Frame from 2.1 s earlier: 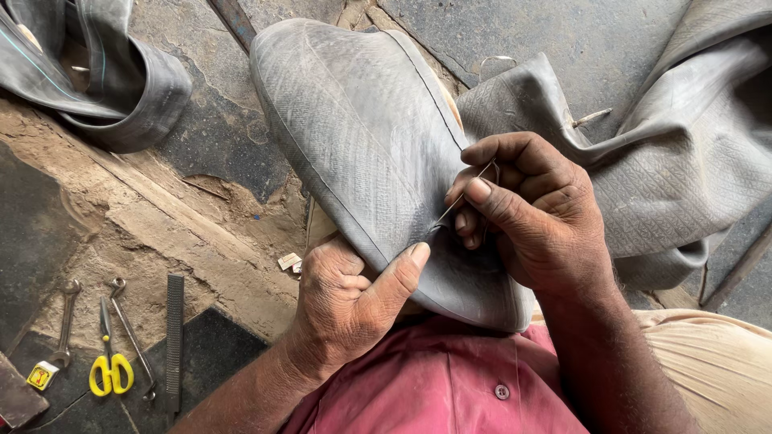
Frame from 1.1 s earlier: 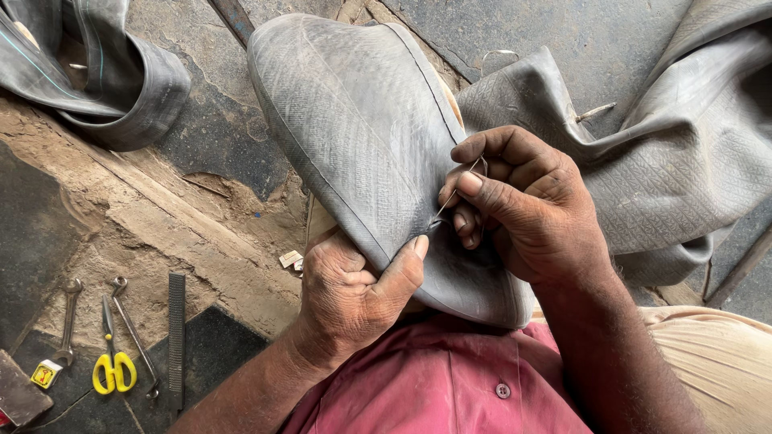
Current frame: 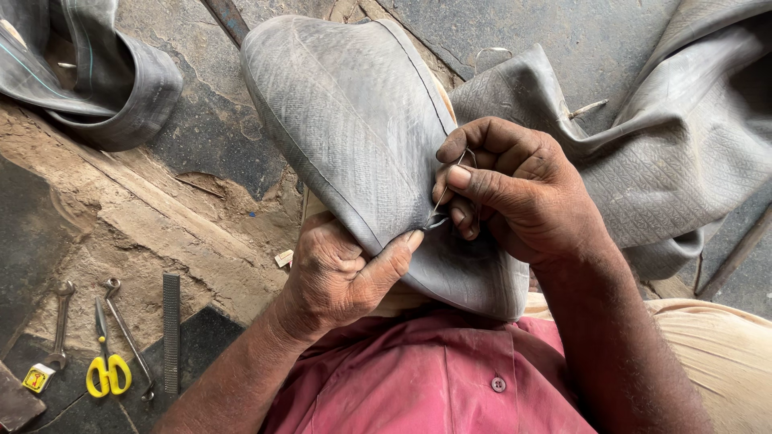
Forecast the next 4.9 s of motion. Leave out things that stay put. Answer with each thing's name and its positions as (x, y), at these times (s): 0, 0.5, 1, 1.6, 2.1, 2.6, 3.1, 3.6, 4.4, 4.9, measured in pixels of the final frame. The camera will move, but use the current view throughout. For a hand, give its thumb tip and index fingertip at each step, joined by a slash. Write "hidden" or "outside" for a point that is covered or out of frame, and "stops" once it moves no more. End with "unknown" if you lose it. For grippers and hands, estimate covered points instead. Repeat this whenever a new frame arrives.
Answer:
large grey rubber inner tube with a tear: (386, 164) (390, 164) (395, 165) (394, 161) (397, 161) (398, 159) (398, 154) (399, 158) (404, 154) (399, 145)
sewing needle with white thread: (444, 193) (445, 193) (444, 192) (436, 199) (432, 215) (434, 205) (422, 217) (429, 214) (458, 192) (482, 173)
left hand: (413, 243)/(397, 250) (416, 240)/(408, 233) (420, 237)/(409, 237) (417, 234)/(411, 237) (421, 234)/(411, 240) (410, 252)/(427, 224) (376, 229)/(401, 220) (404, 229)/(413, 232) (410, 221)/(400, 252) (411, 215)/(401, 257)
right hand: (459, 169)/(447, 156) (455, 172)/(439, 153) (462, 147)/(462, 153) (479, 143)/(454, 126) (444, 245)/(445, 261) (436, 239)/(434, 258) (426, 277)/(432, 292) (425, 235)/(433, 255) (452, 331)/(466, 341) (520, 159)/(503, 159)

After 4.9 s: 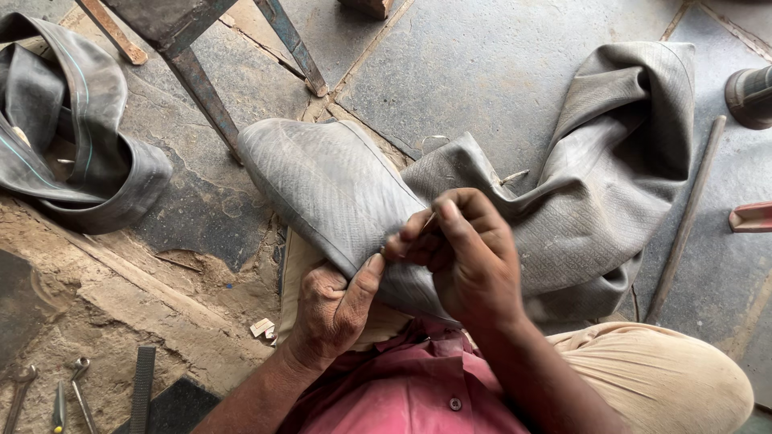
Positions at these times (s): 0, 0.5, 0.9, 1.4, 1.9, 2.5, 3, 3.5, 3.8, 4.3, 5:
sewing needle with white thread: (428, 222) (462, 251) (498, 307) (489, 335) (414, 256) (408, 260) (401, 259) (400, 256) (400, 255) (399, 255) hidden
left hand: (377, 263)/(371, 301) (360, 279)/(373, 264) (368, 278)/(383, 261) (371, 270)/(368, 301) (377, 266)/(360, 299) (374, 268)/(369, 295) (380, 267)/(366, 309) (377, 252)/(369, 262) (374, 255)/(365, 253) (375, 252)/(369, 249) (378, 254)/(376, 261)
right hand: (453, 210)/(441, 210) (478, 249)/(470, 251) (516, 310)/(505, 311) (509, 339)/(491, 333) (432, 278)/(423, 264) (423, 275)/(419, 263) (415, 273)/(412, 259) (414, 269)/(412, 257) stops

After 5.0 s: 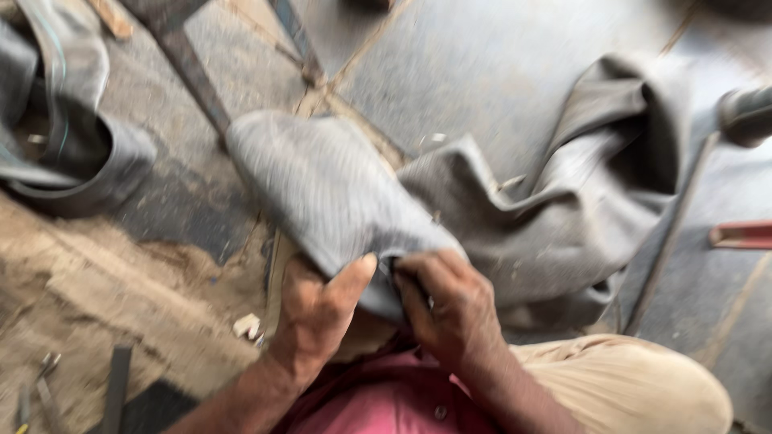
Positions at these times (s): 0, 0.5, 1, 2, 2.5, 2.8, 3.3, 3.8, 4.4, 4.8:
large grey rubber inner tube with a tear: (356, 211) (347, 206) (352, 204) (337, 195) (338, 198) (327, 192) (343, 216) (356, 219) stops
sewing needle with white thread: hidden hidden hidden hidden (377, 227) (326, 211) (287, 111) (321, 127) (348, 140) (361, 147)
left hand: (371, 266)/(368, 272) (368, 259)/(359, 276) (374, 264)/(347, 296) (372, 257)/(358, 287) (372, 257)/(361, 281) (376, 255)/(356, 286) (373, 260)/(357, 290) (377, 265)/(380, 261) (367, 274)/(368, 262) (375, 289)/(351, 314)
right hand: (404, 282)/(404, 270) (388, 266)/(392, 256) (379, 254)/(394, 250) (367, 234)/(361, 223) (377, 202)/(373, 194) (354, 226)/(338, 210) (367, 131)/(334, 125) (323, 69)/(241, 46) (387, 116)/(378, 108) (358, 137)/(341, 104)

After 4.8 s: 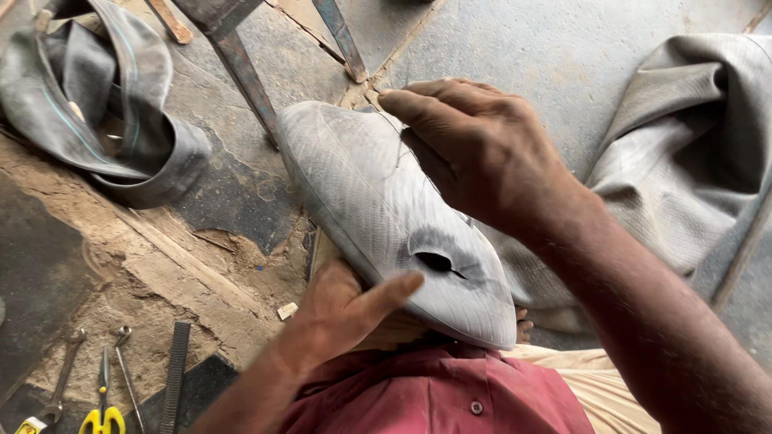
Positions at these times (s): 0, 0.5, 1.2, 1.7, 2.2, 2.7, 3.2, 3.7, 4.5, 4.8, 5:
large grey rubber inner tube with a tear: (396, 217) (414, 236) (414, 236) (414, 236) (414, 236) (398, 222) (396, 218) (393, 216) (387, 217) stops
sewing needle with white thread: (399, 142) (403, 110) (558, 4) (504, 99) (470, 211) (469, 246) (458, 256) (447, 246) (434, 233) stops
left hand: (414, 286)/(390, 311) (390, 208)/(366, 182) (398, 190)/(394, 192) (442, 214)/(444, 212) (393, 207)/(371, 183) (425, 291)/(419, 305) (414, 280)/(404, 300) (421, 276)/(414, 295) (410, 275)/(393, 305) (411, 274)/(399, 289) (412, 274)/(400, 285)
right hand: (397, 133)/(380, 100) (400, 149)/(381, 111) (499, 61)/(520, 38) (500, 94)/(508, 100) (473, 180)/(456, 163) (489, 242)/(483, 233) (482, 259)/(488, 245) (468, 241)/(480, 232) (457, 205)/(449, 198) (450, 203)/(443, 198) (447, 206)/(442, 199)

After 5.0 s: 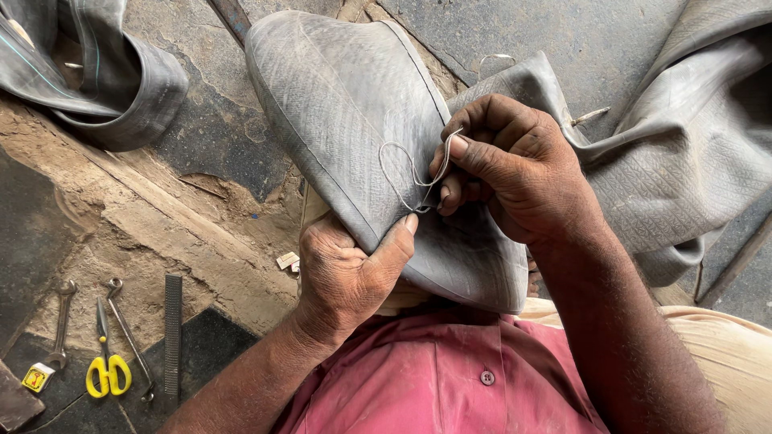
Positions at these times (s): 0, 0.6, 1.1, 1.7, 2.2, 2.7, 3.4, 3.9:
sewing needle with white thread: (434, 180) (431, 194) (428, 194) (421, 219) (425, 235) (512, 260) (510, 193) (577, 227)
left hand: (412, 225)/(398, 237) (415, 225)/(404, 228) (414, 222)/(404, 222) (414, 223)/(410, 233) (413, 221)/(403, 237) (414, 223)/(397, 254) (412, 222)/(402, 235) (412, 225)/(398, 255)
right hand: (457, 142)/(450, 134) (435, 163)/(429, 159) (432, 154)/(435, 159) (440, 244)/(447, 250) (433, 248)/(441, 254) (519, 270)/(520, 272) (529, 196)/(518, 187) (591, 230)/(581, 219)

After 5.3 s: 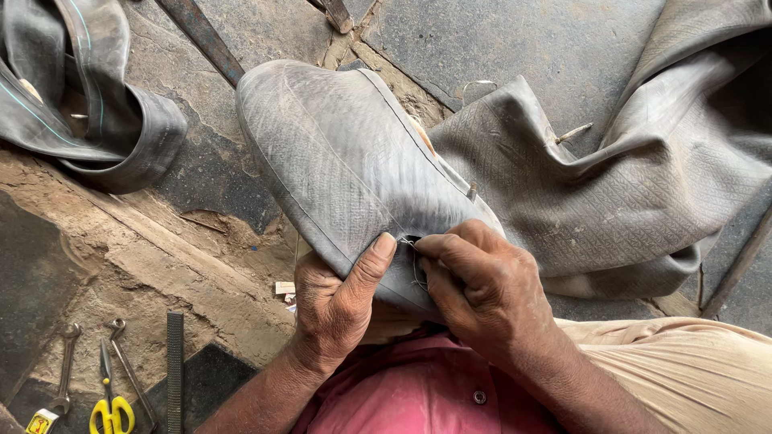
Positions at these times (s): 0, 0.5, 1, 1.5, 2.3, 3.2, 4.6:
large grey rubber inner tube with a tear: (374, 183) (374, 184) (377, 183) (377, 182) (376, 185) (377, 194) (379, 202)
left hand: (387, 247)/(389, 260) (386, 244)/(390, 260) (385, 239)/(391, 250) (387, 238)/(384, 266) (384, 241)/(384, 244) (384, 235)/(383, 243) (405, 244)/(401, 247)
right hand: (427, 268)/(421, 250) (423, 263)/(419, 250) (422, 267)/(415, 247) (417, 262)/(415, 248) (413, 263)/(412, 252) (422, 270)/(419, 258) (416, 179)/(428, 180)

